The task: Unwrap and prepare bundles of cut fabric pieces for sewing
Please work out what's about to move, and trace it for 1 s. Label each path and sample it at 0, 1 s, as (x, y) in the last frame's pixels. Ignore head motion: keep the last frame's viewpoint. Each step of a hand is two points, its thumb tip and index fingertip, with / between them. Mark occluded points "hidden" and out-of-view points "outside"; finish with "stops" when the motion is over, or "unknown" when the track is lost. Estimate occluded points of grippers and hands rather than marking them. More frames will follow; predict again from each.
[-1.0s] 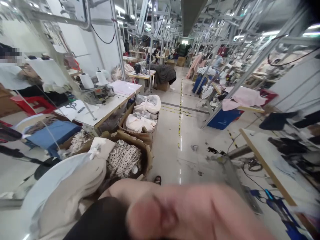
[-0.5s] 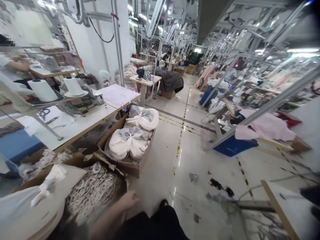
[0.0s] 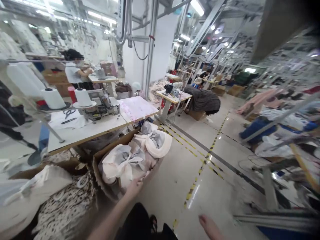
left hand: (142, 182)/(142, 183) (130, 164)/(130, 165)
right hand: (192, 203)/(192, 201) (150, 137)/(148, 135)

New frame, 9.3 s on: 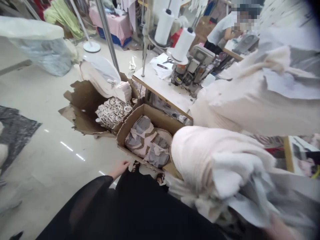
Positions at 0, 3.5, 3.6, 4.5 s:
rolled pale pink fabric bundle with grey tie: (227, 170) (145, 133) stops
left hand: (130, 163)/(130, 165) (81, 139)/(82, 142) (78, 132)/(79, 136) (84, 123)/(86, 127)
right hand: (240, 204)/(234, 199) (128, 151)/(127, 153) (122, 145)/(122, 146) (121, 129)/(125, 129)

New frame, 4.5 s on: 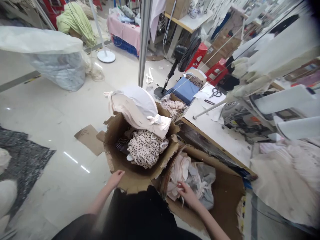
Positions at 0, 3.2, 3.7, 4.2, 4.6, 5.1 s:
long beige and white fabric bundle: (139, 110) (240, 221) hidden hidden hidden hidden
left hand: (124, 172)/(124, 174) (203, 208)/(196, 197) (160, 177)/(157, 171) (139, 151)/(129, 148) (140, 153)/(134, 151) (138, 152)/(136, 150)

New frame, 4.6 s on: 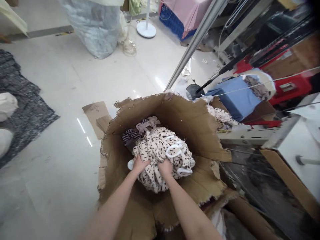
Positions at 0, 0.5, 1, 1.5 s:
black-spotted cream fabric bundle: (161, 157) (161, 162) (156, 156) (154, 151)
left hand: (148, 162)/(141, 155) (147, 164)/(145, 158) (144, 166)/(142, 167) (135, 180)/(133, 183)
right hand: (159, 162)/(162, 158) (167, 176)/(166, 165) (165, 165)/(166, 160) (170, 165)/(171, 171)

